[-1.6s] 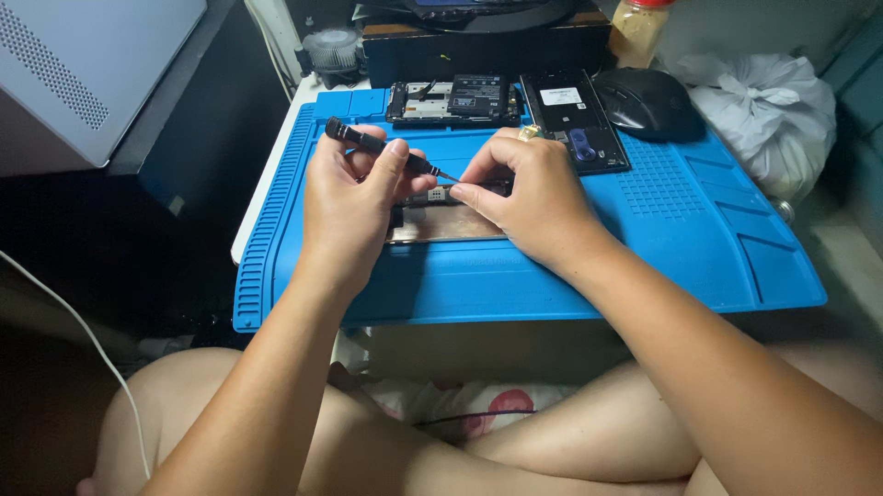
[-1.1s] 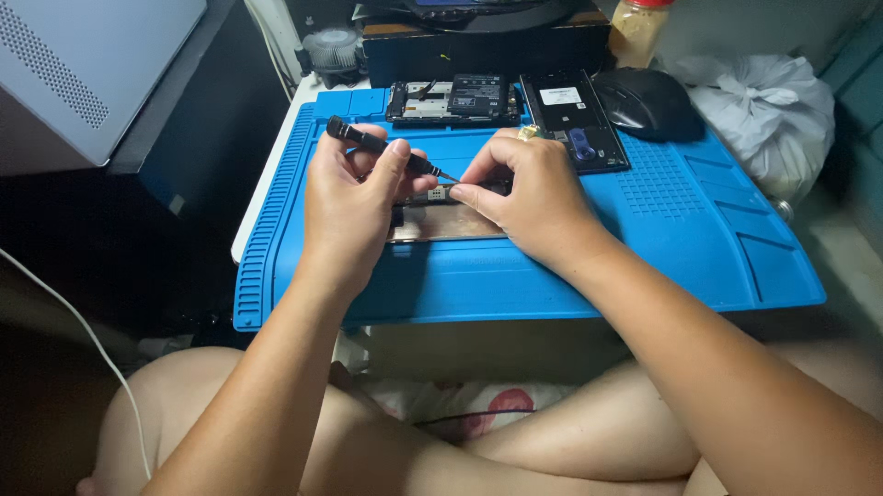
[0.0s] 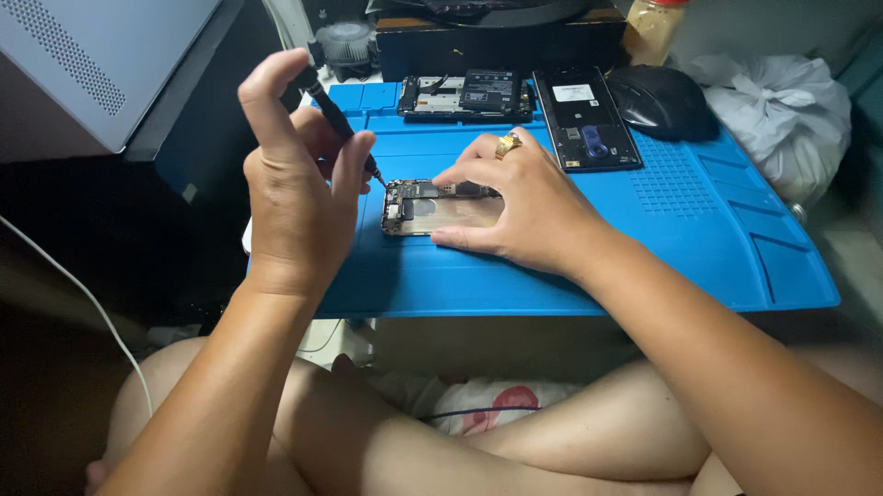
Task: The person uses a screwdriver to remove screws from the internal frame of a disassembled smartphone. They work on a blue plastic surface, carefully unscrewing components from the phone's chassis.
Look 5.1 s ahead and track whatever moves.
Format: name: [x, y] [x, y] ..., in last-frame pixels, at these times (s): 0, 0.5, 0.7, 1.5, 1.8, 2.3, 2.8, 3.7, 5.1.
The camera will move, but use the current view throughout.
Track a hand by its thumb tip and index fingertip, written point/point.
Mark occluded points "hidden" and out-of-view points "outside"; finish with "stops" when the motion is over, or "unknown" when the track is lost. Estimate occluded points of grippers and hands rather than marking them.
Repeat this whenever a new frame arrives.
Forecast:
black precision screwdriver: [344, 128] [348, 130] [354, 134] [365, 134] [361, 130] [388, 148] [389, 149] [357, 135] [389, 142]
left hand: [363, 136]/[302, 65] [369, 137]/[307, 68] [375, 141]/[319, 73] [382, 148]/[341, 74] [380, 142]/[326, 65] [396, 143]/[342, 97] [396, 145]/[345, 101] [376, 144]/[329, 71] [404, 136]/[351, 83]
right hand: [435, 240]/[435, 190] [435, 239]/[435, 194] [435, 240]/[435, 193] [436, 238]/[428, 194] [437, 238]/[428, 194] [449, 205]/[459, 198] [452, 200]/[463, 200] [436, 234]/[418, 207] [445, 207]/[461, 206]

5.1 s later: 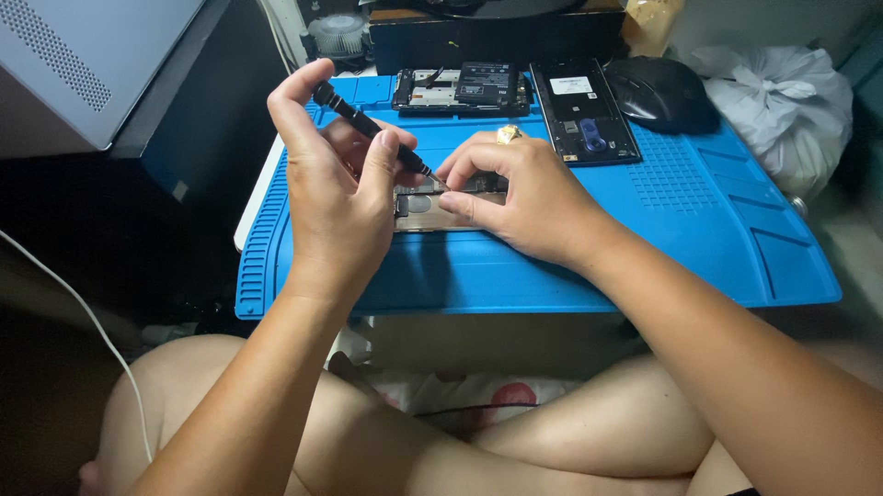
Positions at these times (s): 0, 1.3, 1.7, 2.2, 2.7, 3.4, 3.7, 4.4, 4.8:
black precision screwdriver: [379, 136] [385, 134] [387, 136] [345, 125] [351, 129] [362, 128] [340, 137] [353, 145] [351, 145]
left hand: [395, 131]/[339, 76] [393, 128]/[343, 74] [394, 127]/[336, 79] [355, 126]/[306, 53] [365, 132]/[321, 60] [376, 130]/[347, 59] [338, 118]/[287, 90] [357, 124]/[306, 95] [355, 120]/[301, 95]
right hand: [439, 203]/[455, 202] [444, 194]/[458, 198] [445, 190]/[462, 194] [431, 234]/[416, 188] [428, 233]/[409, 203] [428, 233]/[410, 204] [413, 202]/[415, 177] [412, 198]/[425, 198] [412, 197]/[429, 198]

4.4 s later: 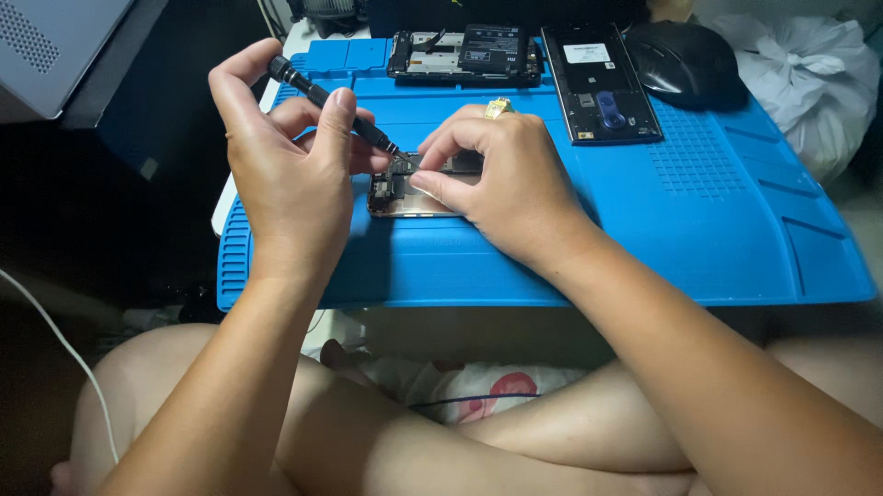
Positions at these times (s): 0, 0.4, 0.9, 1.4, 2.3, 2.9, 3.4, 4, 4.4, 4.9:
black precision screwdriver: [344, 117] [341, 116] [346, 114] [321, 100] [324, 93] [336, 96] [323, 97] [344, 106] [341, 105] [320, 98]
left hand: [348, 92]/[287, 55] [345, 87]/[280, 54] [350, 91]/[285, 53] [295, 71]/[244, 52] [336, 78]/[268, 37] [351, 82]/[291, 40] [327, 76]/[269, 39] [346, 85]/[285, 52] [342, 85]/[282, 48] [316, 71]/[255, 40]
right hand: [411, 179]/[425, 179] [411, 178]/[430, 179] [411, 178]/[430, 180] [404, 200]/[419, 156] [392, 218]/[392, 189] [392, 219]/[392, 190] [393, 216]/[401, 189] [408, 183]/[423, 184] [408, 182]/[423, 185] [391, 213]/[399, 177]

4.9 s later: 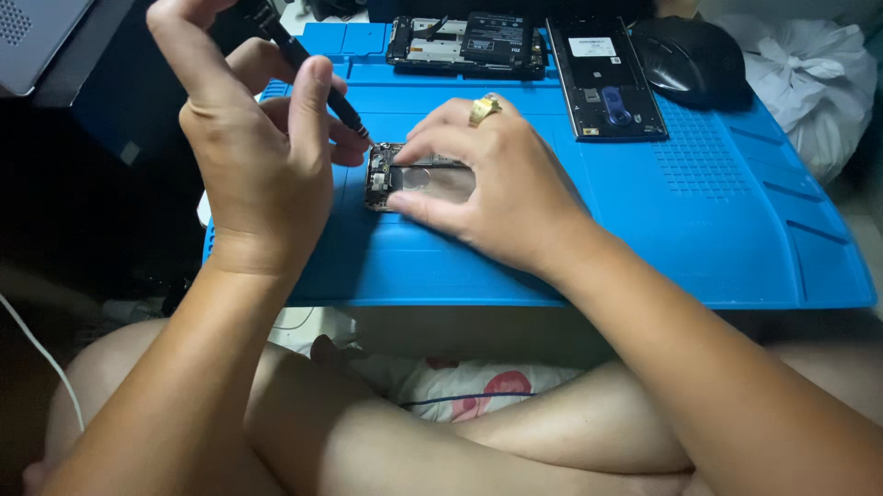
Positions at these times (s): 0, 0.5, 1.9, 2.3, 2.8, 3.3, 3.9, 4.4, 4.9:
black precision screwdriver: [317, 81] [325, 88] [346, 79] [273, 111] [283, 119] [328, 118] [334, 120] stops
left hand: [314, 52]/[248, 14] [327, 68]/[264, 20] [359, 68]/[299, 11] [247, 92]/[184, 62] [247, 89]/[197, 106] [308, 84]/[237, 72] [316, 89]/[247, 76] [316, 94]/[251, 78] [314, 92]/[254, 89]
right hand: [389, 207]/[398, 169] [391, 214]/[393, 179] [389, 213]/[397, 179] [390, 208]/[398, 145] [390, 214]/[403, 126] [399, 173]/[411, 159] [401, 180]/[414, 166] [409, 170]/[421, 171] [410, 170]/[423, 174]

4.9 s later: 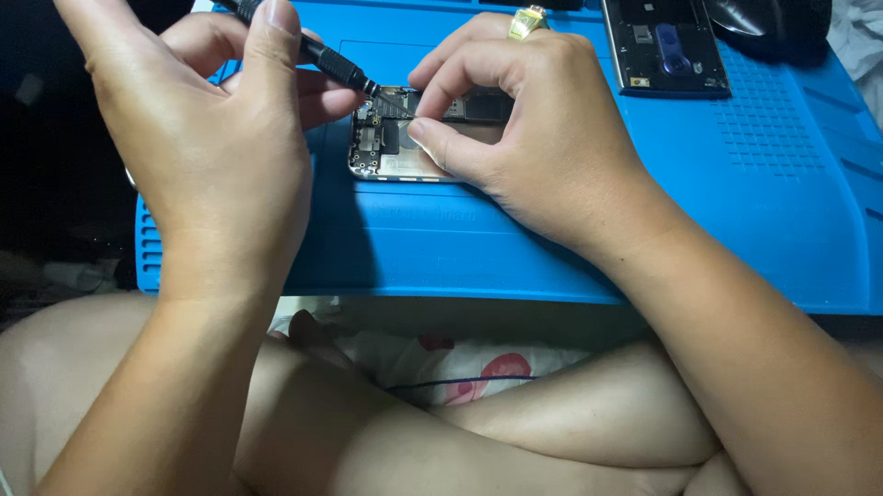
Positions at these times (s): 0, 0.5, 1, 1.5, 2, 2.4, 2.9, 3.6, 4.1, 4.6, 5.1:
black precision screwdriver: [309, 48] [290, 39] [279, 48] [281, 56] [305, 41] [298, 26] [291, 14] [318, 19] outside outside [299, 23]
left hand: outside outside outside/[173, 2] outside [324, 6]/outside outside outside [309, 19]/outside outside outside outside
right hand: [412, 123]/[429, 130] [386, 163]/[414, 98] [382, 180]/[386, 137] [382, 180]/[386, 136] [382, 181]/[383, 133] [385, 178]/[383, 137] [383, 182]/[381, 137] [381, 177]/[380, 138] [383, 178]/[386, 136] [380, 173]/[386, 112] [405, 115]/[427, 119]

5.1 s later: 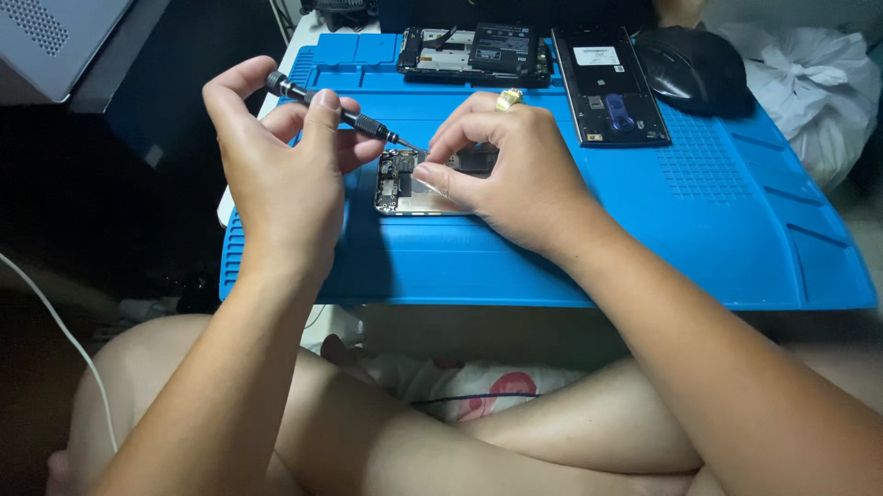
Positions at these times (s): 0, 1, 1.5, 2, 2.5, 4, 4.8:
black precision screwdriver: [345, 116] [346, 118] [350, 106] [483, 68] [487, 81] [516, 85] [523, 91]
open silver smartphone chassis: [450, 183] [449, 183] [449, 184] [487, 183] [491, 183] stops
left hand: [327, 94]/[278, 72] [330, 102]/[283, 67] [335, 86]/[285, 44] [487, 43]/outside [485, 50]/[457, 20] [525, 69]/[505, 26] [529, 64]/[514, 60]
right hand: [416, 171]/[431, 172] [422, 169]/[431, 171] [420, 179]/[431, 157] [548, 179]/[553, 165] [539, 181]/[532, 166] stops

